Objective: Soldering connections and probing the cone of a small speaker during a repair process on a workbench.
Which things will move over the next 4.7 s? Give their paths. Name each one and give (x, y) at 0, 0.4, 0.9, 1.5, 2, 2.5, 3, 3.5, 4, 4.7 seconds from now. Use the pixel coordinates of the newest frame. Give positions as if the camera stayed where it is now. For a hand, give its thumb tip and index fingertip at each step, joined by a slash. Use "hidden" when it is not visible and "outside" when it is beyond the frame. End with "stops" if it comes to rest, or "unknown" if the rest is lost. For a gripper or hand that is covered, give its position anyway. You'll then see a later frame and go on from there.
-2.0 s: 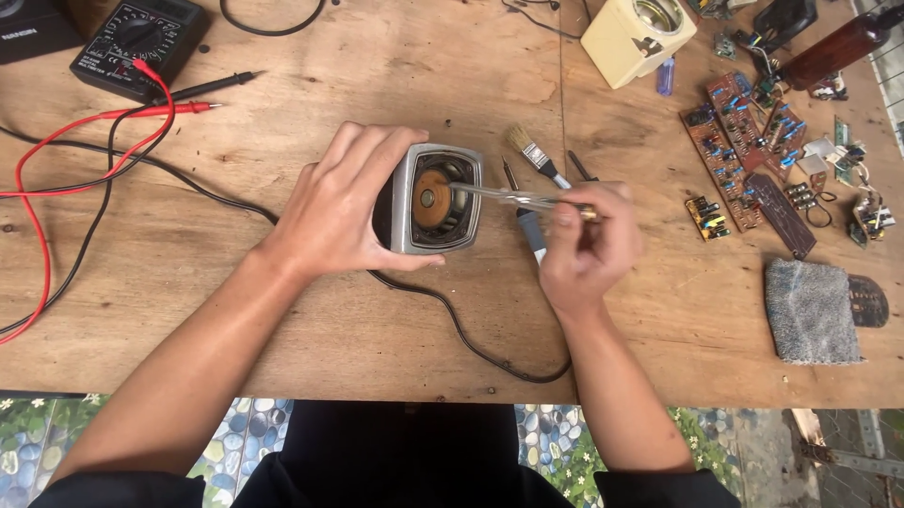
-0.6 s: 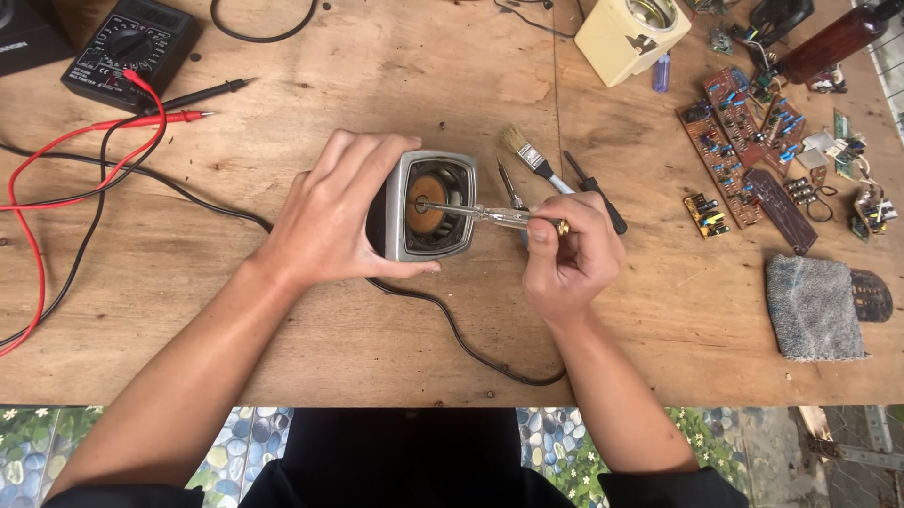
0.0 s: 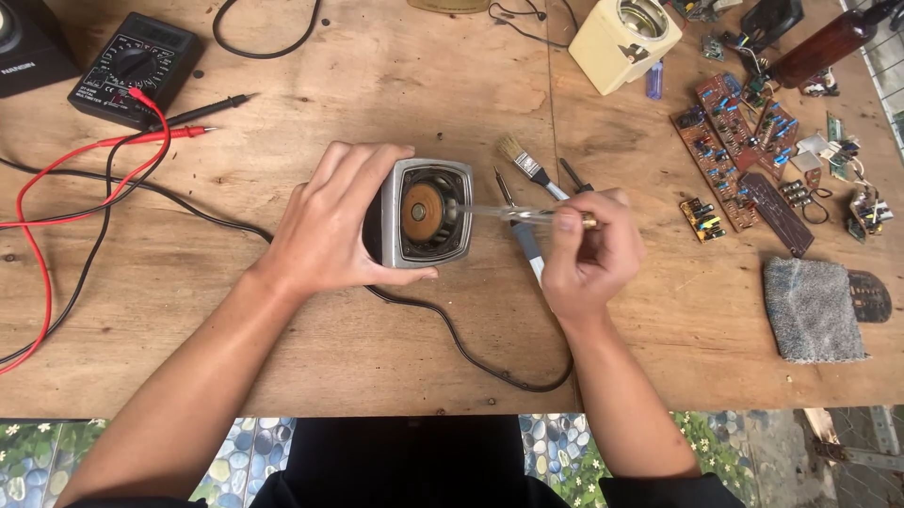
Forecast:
small silver-framed speaker: (421, 213) (422, 214) (422, 214) (421, 211) (423, 214) (422, 212) (423, 214) (423, 215) (423, 211) (402, 191)
clear-handled tester screwdriver: (523, 214) (495, 220) (512, 230) (493, 220) (525, 223) (498, 231) (521, 229) (521, 244) (595, 233) (550, 189)
left hand: (429, 275)/(408, 154) (427, 276)/(410, 155) (429, 276)/(412, 155) (429, 274)/(409, 148) (429, 274)/(411, 153) (429, 275)/(410, 151) (429, 275)/(412, 154) (432, 279)/(411, 153) (432, 277)/(408, 150) (411, 250)/(372, 131)
right hand: (569, 210)/(563, 208) (540, 223)/(535, 221) (552, 220)/(549, 223) (528, 225)/(528, 219) (567, 216)/(561, 218) (531, 234)/(530, 226) (559, 225)/(553, 227) (503, 229)/(494, 231) (582, 219)/(567, 209) (569, 178)/(556, 183)

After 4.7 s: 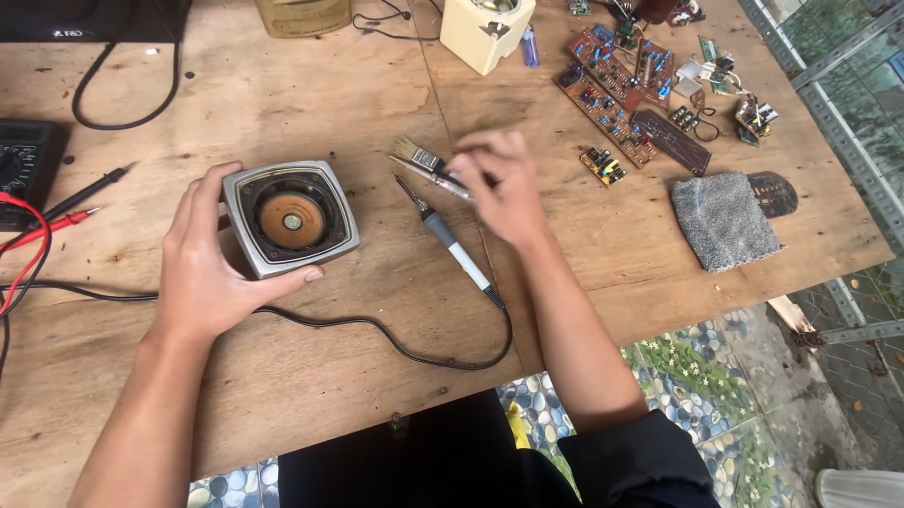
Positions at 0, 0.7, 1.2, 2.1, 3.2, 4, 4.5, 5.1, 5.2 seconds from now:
small silver-framed speaker: (290, 219) (283, 223) (289, 233) (302, 237) (301, 246) (301, 245) (296, 243) (314, 283) (332, 305)
clear-handled tester screwdriver: (435, 178) (452, 186) stops
black-handled screwdriver: (487, 178) (487, 178) (519, 179) (604, 188) (386, 249) (363, 276) (369, 265) (392, 283) (406, 300)
left hand: (317, 271)/(239, 171) (310, 273)/(224, 169) (317, 287)/(236, 181) (325, 285)/(257, 188) (327, 302)/(264, 191) (332, 303)/(266, 193) (327, 298)/(260, 188) (346, 347)/(252, 240) (364, 373)/(269, 265)
right hand: (453, 163)/(446, 170) (524, 155)/(528, 167) (520, 177)/(540, 169) (631, 175)/(621, 182) (357, 196)/(350, 226) (330, 230)/(332, 263) (338, 219)/(338, 250) (364, 262)/(377, 217) (380, 278)/(380, 234)

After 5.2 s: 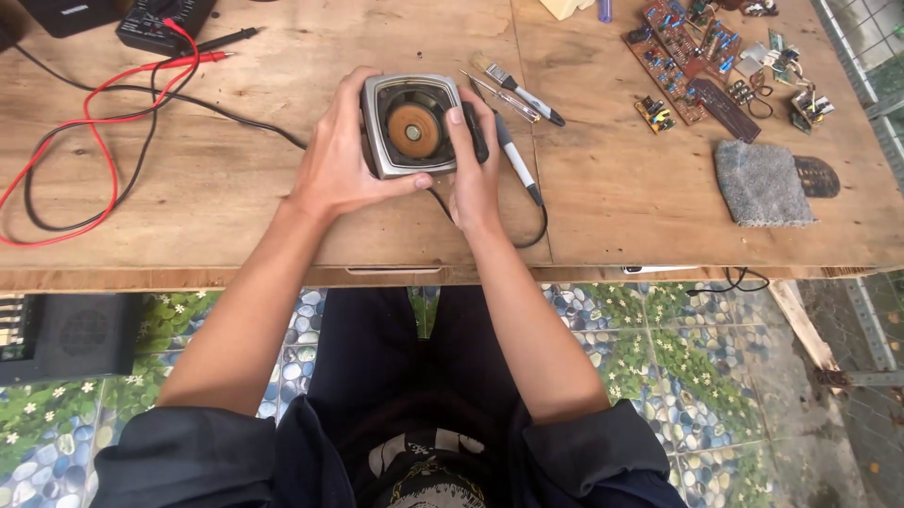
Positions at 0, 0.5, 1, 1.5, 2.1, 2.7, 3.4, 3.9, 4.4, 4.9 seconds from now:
small silver-framed speaker: (414, 127) (435, 141) (432, 145) (432, 148) (431, 149) (428, 148) (428, 147) (426, 148) (426, 147) (419, 149)
black-handled screwdriver: (475, 127) (491, 142) (489, 146) (490, 148) (487, 148) (486, 148) (485, 146) stops
left hand: (430, 179)/(378, 74) (381, 276)/(361, 256) (387, 285)/(342, 294) (378, 293)/(368, 274) (373, 286)/(377, 280) (358, 274)/(341, 270) (374, 263)/(355, 256) (381, 265)/(350, 238) (380, 264)/(356, 254) (395, 277)/(354, 241)
right hand: (455, 112)/(458, 91) (477, 134)/(487, 110) (474, 137)/(484, 113) (476, 138)/(483, 114) (473, 140)/(481, 114) (472, 138)/(478, 113) (471, 137)/(478, 113) (471, 136)/(478, 111) (471, 136)/(478, 111) (463, 139)/(470, 110)

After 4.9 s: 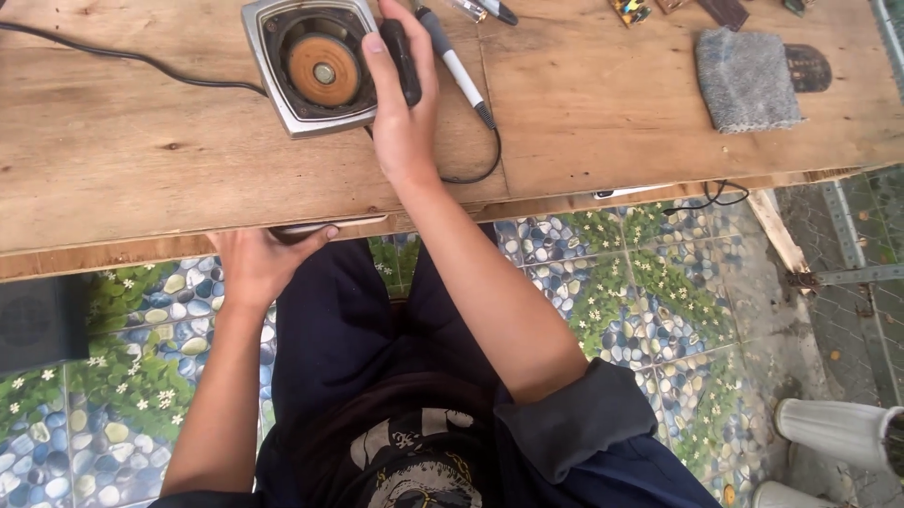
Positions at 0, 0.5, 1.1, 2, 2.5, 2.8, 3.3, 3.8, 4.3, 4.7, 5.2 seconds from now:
small silver-framed speaker: (319, 65) (319, 58) (319, 49) outside outside outside stops
black-handled screwdriver: (398, 54) (399, 48) (395, 31) outside outside outside outside outside outside outside outside
left hand: (334, 231)/(279, 194) (336, 244)/(262, 176) (337, 189)/outside (314, 11)/outside (326, 37)/outside (320, 72)/outside (320, 72)/outside (319, 68)/outside (319, 45)/outside (318, 47)/outside (323, 52)/outside
right hand: (373, 45)/(382, 5) (377, 35)/outside (368, 19)/outside outside outside outside outside outside outside outside outside

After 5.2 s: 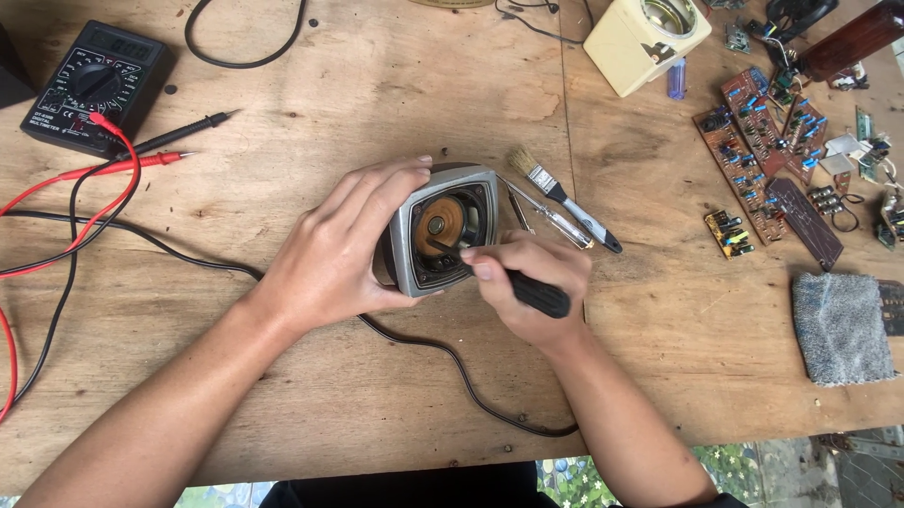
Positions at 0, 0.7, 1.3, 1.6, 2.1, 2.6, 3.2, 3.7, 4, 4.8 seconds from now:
black-handled screwdriver: (506, 278) (504, 267) (513, 271) (523, 282) (529, 268) (523, 263) (501, 281) (529, 255) (508, 260) (526, 262)
right hand: (477, 261)/(472, 259) (482, 254)/(479, 235) (491, 249)/(486, 242) (494, 258)/(493, 260) (511, 233)/(513, 259) (498, 236)/(503, 247) (473, 268)/(472, 259) (510, 230)/(509, 241) (478, 249)/(482, 234) (508, 230)/(508, 254)

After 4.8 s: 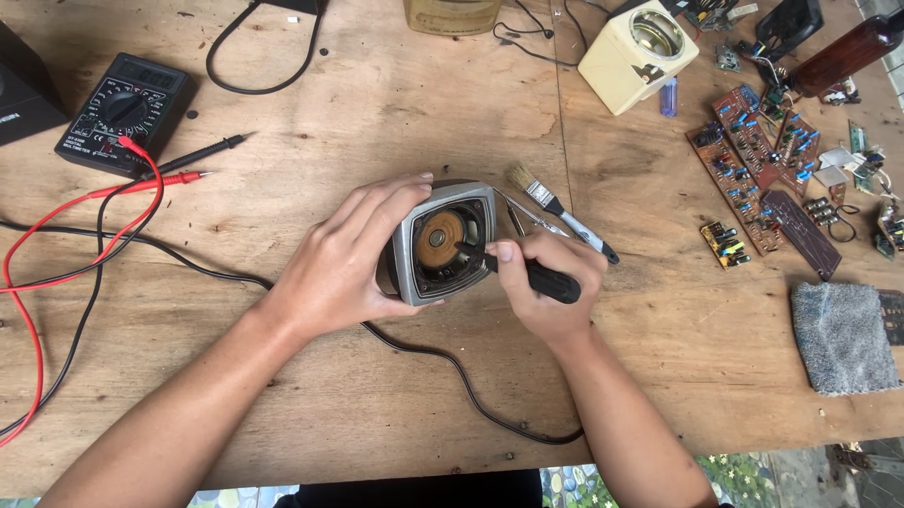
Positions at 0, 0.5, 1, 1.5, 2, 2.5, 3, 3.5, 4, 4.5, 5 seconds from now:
black-handled screwdriver: (521, 270) (492, 266) (525, 280) (533, 258) (520, 291) (715, 214) (577, 277) (528, 277) (510, 264) (499, 263) (489, 276)
right hand: (503, 240)/(504, 263) (467, 268)/(462, 246) (504, 254)/(496, 230) (524, 224)/(507, 245) (489, 294)/(485, 272) (714, 181)/(712, 166) (561, 291)/(560, 241) (507, 251)/(525, 278) (486, 255)/(494, 241) (476, 258)/(487, 242) (470, 279)/(470, 261)

